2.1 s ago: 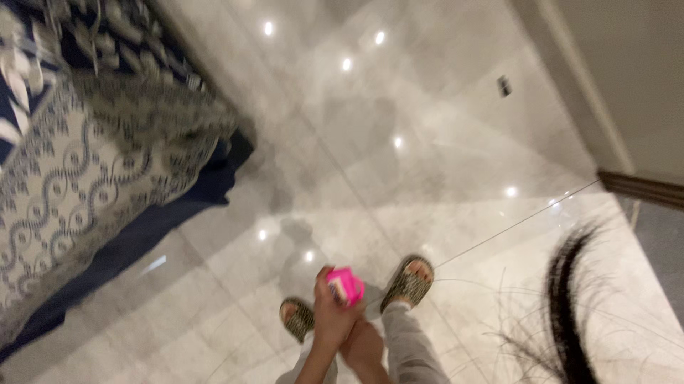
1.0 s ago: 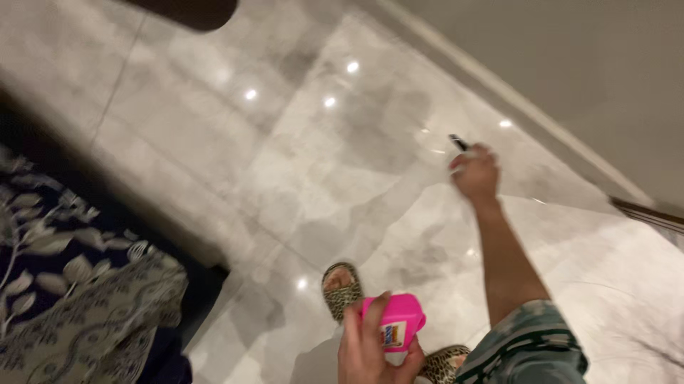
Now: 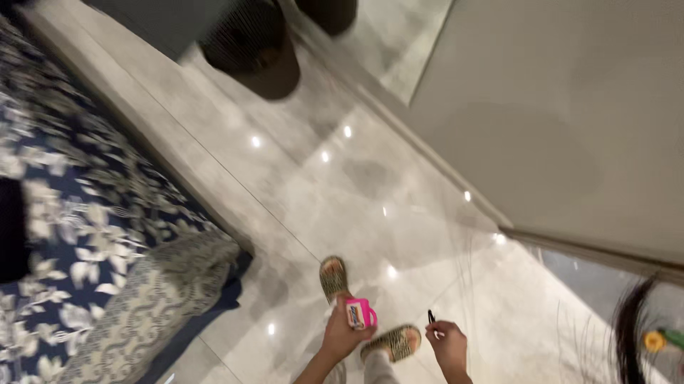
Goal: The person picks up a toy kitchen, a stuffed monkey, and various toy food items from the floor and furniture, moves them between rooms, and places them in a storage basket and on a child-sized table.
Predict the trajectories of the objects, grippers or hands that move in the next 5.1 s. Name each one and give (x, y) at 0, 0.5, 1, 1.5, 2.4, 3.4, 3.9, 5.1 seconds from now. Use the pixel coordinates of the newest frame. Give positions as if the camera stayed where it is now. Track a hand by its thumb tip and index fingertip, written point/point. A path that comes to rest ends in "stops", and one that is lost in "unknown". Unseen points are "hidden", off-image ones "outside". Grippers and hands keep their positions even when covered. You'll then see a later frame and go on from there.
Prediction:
pink toy case: (359, 314) (282, 321) (118, 306) outside outside outside outside outside
black hair clip: (432, 319) outside outside outside outside outside outside outside
left hand: (370, 328)/(349, 293) (305, 330)/(302, 318) (139, 327)/(143, 293) outside outside outside outside outside
right hand: (426, 327)/(428, 324) (359, 314)/(360, 305) (173, 303)/(176, 293) (21, 145)/(17, 128) outside outside outside outside

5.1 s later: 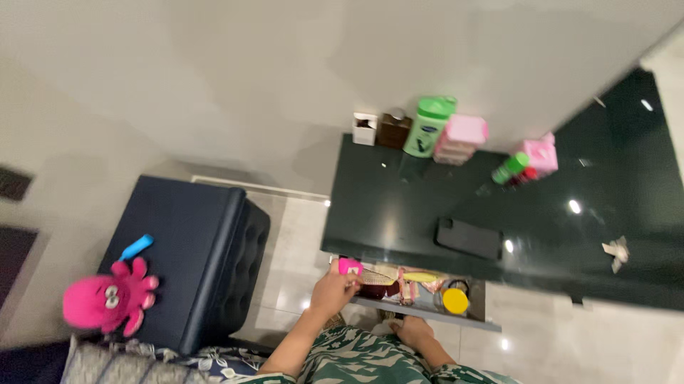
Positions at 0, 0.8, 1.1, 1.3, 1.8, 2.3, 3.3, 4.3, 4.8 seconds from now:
pink toy case: (349, 268) (273, 324) (213, 336) (167, 339) (134, 358) (136, 314) (186, 379) outside outside
blue toy bottle: (136, 247) (136, 247) (136, 247) (136, 247) (136, 247) (136, 255) (144, 329) outside outside
left hand: (355, 286)/(358, 280) (290, 321)/(285, 314) (228, 329)/(217, 319) (181, 335)/(162, 324) (139, 350)/(132, 349) (141, 306)/(142, 305) (185, 364)/(182, 370) outside outside
right hand: (388, 323)/(401, 324) (308, 301)/(304, 285) (236, 323)/(231, 310) (190, 329)/(186, 320) (165, 292)/(164, 284) (148, 256)/(141, 249) (163, 336)/(155, 334) outside outside

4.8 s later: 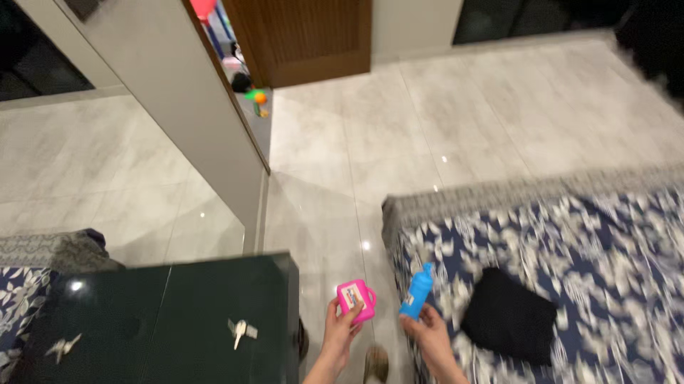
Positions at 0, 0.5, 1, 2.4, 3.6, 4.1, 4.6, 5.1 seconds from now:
pink toy case: (356, 300) (299, 181) (292, 86) (207, 1) outside outside outside (145, 7)
blue toy bottle: (417, 292) (347, 169) (330, 86) (237, 2) outside outside outside (157, 9)
left hand: (358, 306)/(344, 298) (303, 186)/(294, 185) (293, 87)/(288, 94) (208, 2)/(207, 10) outside outside outside (147, 12)/(147, 16)
right hand: (405, 320)/(410, 309) (344, 183)/(348, 182) (326, 92)/(330, 97) (236, 4)/(236, 7) outside outside outside (152, 11)/(158, 15)

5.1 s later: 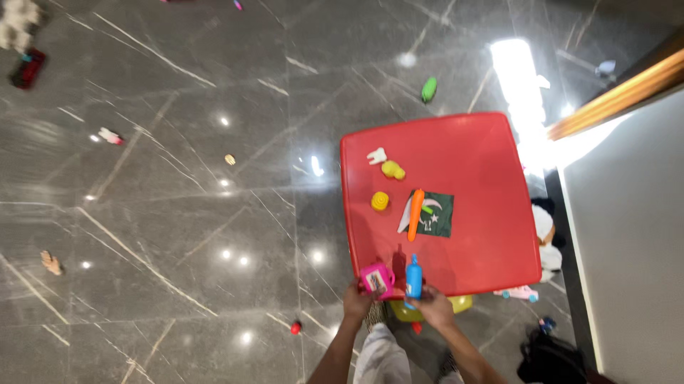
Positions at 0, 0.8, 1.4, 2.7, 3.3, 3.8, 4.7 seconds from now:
pink toy case: (376, 281) (382, 255) (390, 257) hidden hidden hidden hidden
blue toy bottle: (414, 279) (404, 257) (411, 258) hidden hidden hidden hidden
left hand: (382, 289)/(368, 279) (388, 268)/(367, 263) (426, 285)/(411, 283) outside outside outside outside
right hand: (406, 297)/(413, 288) (397, 277)/(413, 267) (440, 291)/(452, 280) outside outside outside outside

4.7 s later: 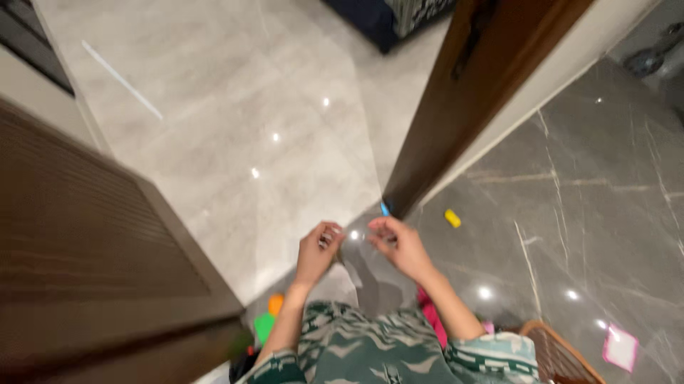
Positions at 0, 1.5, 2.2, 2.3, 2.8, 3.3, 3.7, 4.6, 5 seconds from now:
left hand: (342, 234)/(339, 228) outside outside outside outside outside outside outside outside
right hand: (373, 236)/(375, 223) outside outside outside outside outside outside outside outside

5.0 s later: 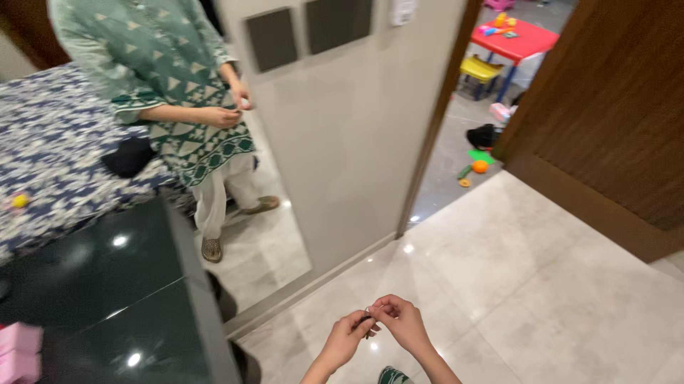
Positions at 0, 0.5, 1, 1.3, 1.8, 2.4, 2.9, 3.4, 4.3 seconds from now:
bunch of keys: (369, 319) (454, 236) (497, 135) (506, 102) (495, 62) (485, 4) outside outside outside
left hand: (370, 321)/(374, 321) (458, 226)/(462, 231) (498, 130)/(499, 135) (507, 94)/(508, 100) (497, 55)/(497, 59) (485, 2)/(485, 4) outside outside outside
right hand: (372, 310)/(374, 311) (473, 238)/(474, 237) (502, 152)/(503, 154) (512, 109)/(510, 111) (502, 67)/(497, 70) (487, 9)/(486, 7) outside outside outside

